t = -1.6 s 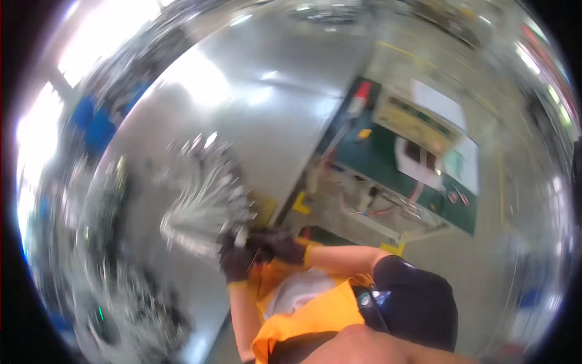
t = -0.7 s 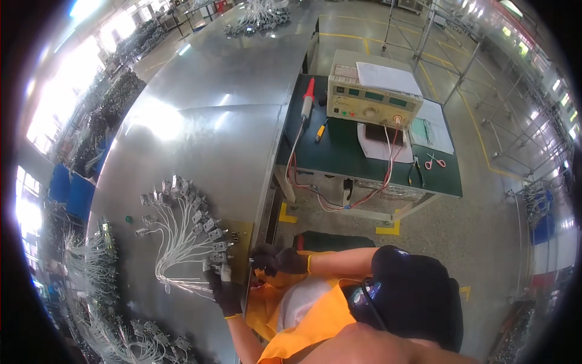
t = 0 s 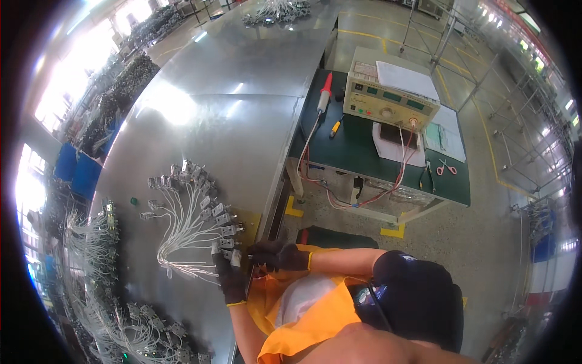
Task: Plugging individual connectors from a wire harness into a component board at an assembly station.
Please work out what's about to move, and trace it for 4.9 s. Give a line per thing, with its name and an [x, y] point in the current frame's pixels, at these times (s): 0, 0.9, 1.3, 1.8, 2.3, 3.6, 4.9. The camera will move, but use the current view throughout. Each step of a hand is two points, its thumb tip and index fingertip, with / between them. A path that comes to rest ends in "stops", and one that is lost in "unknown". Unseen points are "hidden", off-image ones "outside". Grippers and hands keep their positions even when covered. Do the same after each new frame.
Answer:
white wire bundle with metal thermostats: [193, 223] [193, 221] [190, 223] [192, 220] [164, 217] [163, 287] hidden
small dark metal adjusting tool: [253, 257] hidden hidden hidden hidden [343, 144] [343, 144]
left hand: [232, 254]/[221, 243] [251, 253]/[231, 242] [237, 259]/[219, 257] [158, 244]/[165, 237] [125, 237]/[117, 230] [103, 272]/[86, 258] [169, 345]/[156, 351]
right hand: [256, 261]/[250, 254] [254, 253]/[251, 257] [291, 213]/[284, 204] [326, 136]/[328, 125] [190, 200]/[175, 161] [150, 288]/[146, 279] [211, 178]/[202, 176]

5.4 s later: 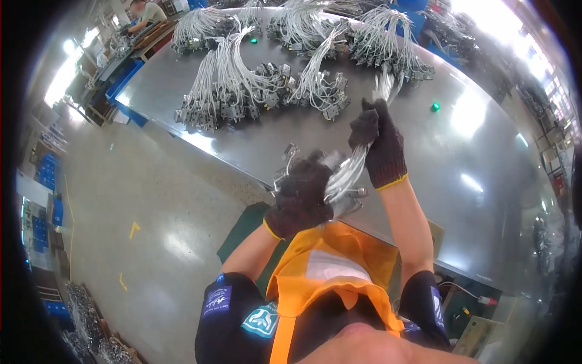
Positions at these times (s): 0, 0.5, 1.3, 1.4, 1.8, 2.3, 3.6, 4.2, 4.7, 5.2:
white wire bundle with metal thermostats: [338, 173] [387, 139] [373, 175] [377, 173] [377, 180] [366, 180] [405, 172] [372, 167] [399, 160] [392, 157]
small yellow-handled screwdriver: [464, 311] [464, 311] [464, 311] [464, 311] [464, 311] [464, 311] [474, 287] [461, 260] [443, 231] [410, 247]
left hand: [348, 194]/[332, 156] [415, 170]/[423, 156] [407, 195]/[405, 186] [413, 194]/[415, 184] [413, 208]/[415, 207] [405, 212]/[406, 208] [419, 244]/[433, 231] [376, 227]/[396, 219] [377, 201]/[403, 193] [369, 177]/[392, 179]
right hand: [381, 99]/[361, 97] [418, 137]/[413, 136] [465, 227]/[464, 219] [470, 227]/[470, 218] [457, 230]/[459, 227] [419, 161]/[421, 157] [478, 267]/[476, 260] [396, 139]/[399, 139] [451, 216]/[441, 209] [411, 252]/[408, 243]

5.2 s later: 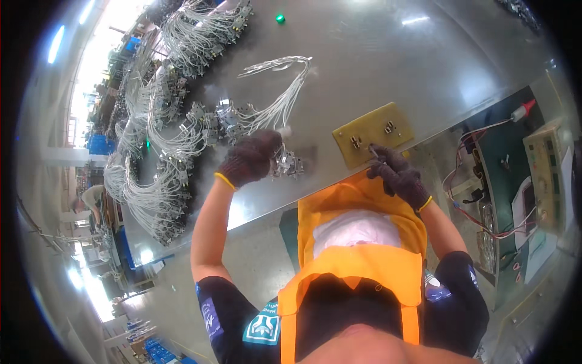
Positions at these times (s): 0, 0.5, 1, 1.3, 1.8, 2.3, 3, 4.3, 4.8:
white wire bundle with metal thermostats: [266, 118] [272, 123] [274, 121] [275, 121] [272, 121] [268, 122] [279, 116] [275, 106] [286, 109]
small yellow-handled screwdriver: [377, 157] [366, 149] [378, 141] [376, 143] [372, 140] [368, 137] [377, 117] [361, 146] [379, 119]
left hand: [269, 155]/[287, 131] [342, 157]/[330, 135] [365, 144]/[349, 125] [372, 143]/[354, 123] [375, 138]/[364, 128] [363, 150]/[348, 127] [351, 150]/[334, 129] [317, 149]/[311, 128] [331, 161]/[328, 141]
right hand: [378, 163]/[373, 153] [368, 159]/[366, 149] [379, 148]/[374, 133] [382, 150]/[376, 136] [371, 143]/[369, 132] [371, 147]/[369, 137] [377, 123]/[373, 111] [347, 165]/[342, 147] [370, 128]/[365, 110]

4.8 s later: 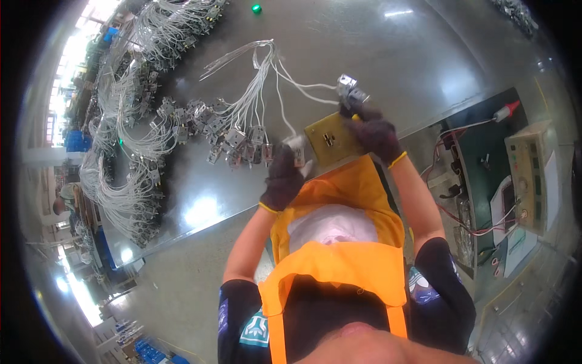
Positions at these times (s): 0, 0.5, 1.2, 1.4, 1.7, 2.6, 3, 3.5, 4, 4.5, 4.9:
white wire bundle with metal thermostats: [256, 105] [263, 102] [260, 100] [259, 100] [268, 101] [274, 102] [278, 94] [276, 98] [283, 100] stops
small yellow-handled screwdriver: [355, 116] [346, 139] [323, 159] [332, 144] [357, 114] [341, 142] [333, 155] [373, 107] [384, 112] [352, 143] [339, 153]
left hand: [303, 158]/[300, 138] [345, 140]/[334, 120] [273, 147]/[276, 128] [306, 145]/[308, 129] [321, 141]/[308, 121] [347, 135]/[340, 118] [290, 135]/[295, 110] [324, 136]/[309, 117] [325, 133]/[317, 116] [349, 138]/[340, 122] [347, 133]/[341, 119]
right hand: [344, 124]/[340, 106] [348, 146]/[343, 133] [313, 169]/[306, 149] [327, 149]/[324, 127] [345, 122]/[342, 104] [347, 142]/[346, 132] [326, 167]/[317, 148] [358, 110]/[356, 96] [380, 119]/[383, 101] [349, 145]/[348, 139] [348, 144]/[350, 140]

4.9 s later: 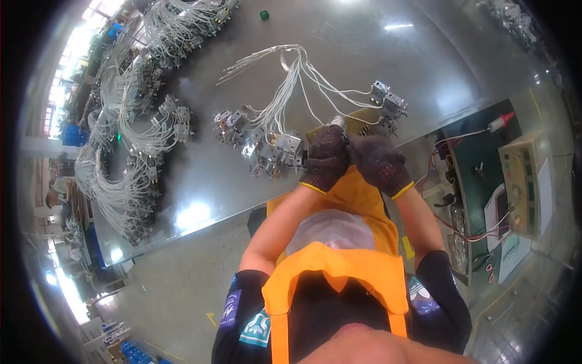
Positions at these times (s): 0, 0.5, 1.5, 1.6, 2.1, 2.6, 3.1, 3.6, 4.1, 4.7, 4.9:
white wire bundle with metal thermostats: [289, 107] [294, 102] [291, 106] [293, 105] [292, 100] [301, 98] [302, 106] [300, 106] [303, 101] [303, 99] [305, 96]
small yellow-handled screwdriver: [340, 158] [324, 170] hidden hidden [334, 107] [374, 105] [359, 134] [350, 153] [341, 171] [363, 128] [368, 116]
left hand: [348, 138]/[342, 125] [292, 157]/[307, 139] [340, 175]/[341, 157] [349, 168]/[353, 162] [322, 149]/[296, 128] [326, 145]/[321, 124] [340, 143]/[324, 128] [349, 145]/[344, 132] [306, 163]/[313, 139] [333, 156]/[325, 132] [318, 147]/[313, 127]
right hand: [348, 150]/[350, 146] [326, 178]/[320, 170] [295, 132]/[297, 121] [308, 127]/[307, 117] [322, 124]/[328, 119] [364, 112]/[362, 103] [362, 144]/[357, 129] [351, 152]/[348, 145] [332, 183]/[327, 173] [352, 126]/[351, 111] [360, 120]/[356, 109]

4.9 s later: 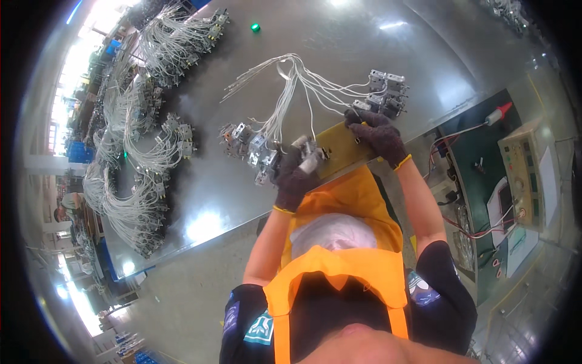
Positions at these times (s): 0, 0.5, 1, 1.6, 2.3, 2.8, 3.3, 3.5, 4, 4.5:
small yellow-handled screwdriver: [362, 122] hidden hidden [347, 152] [347, 151] [333, 173] [347, 141] [355, 137] [348, 153] [346, 147]
left hand: [314, 156]/[308, 137] [342, 154]/[332, 133] [343, 150]/[334, 138] [293, 156]/[294, 138] [343, 153]/[333, 140] [309, 151]/[303, 131] [300, 159]/[295, 139] [329, 154]/[318, 133] [339, 151]/[331, 135] [332, 154]/[321, 132]
right hand: [353, 126]/[350, 116] [342, 155]/[342, 150] [347, 159]/[345, 153] [328, 165]/[322, 150] [343, 156]/[338, 144] [324, 175]/[319, 162] [337, 146]/[334, 129] [346, 142]/[341, 129] [344, 157]/[340, 144] [338, 158]/[335, 147]

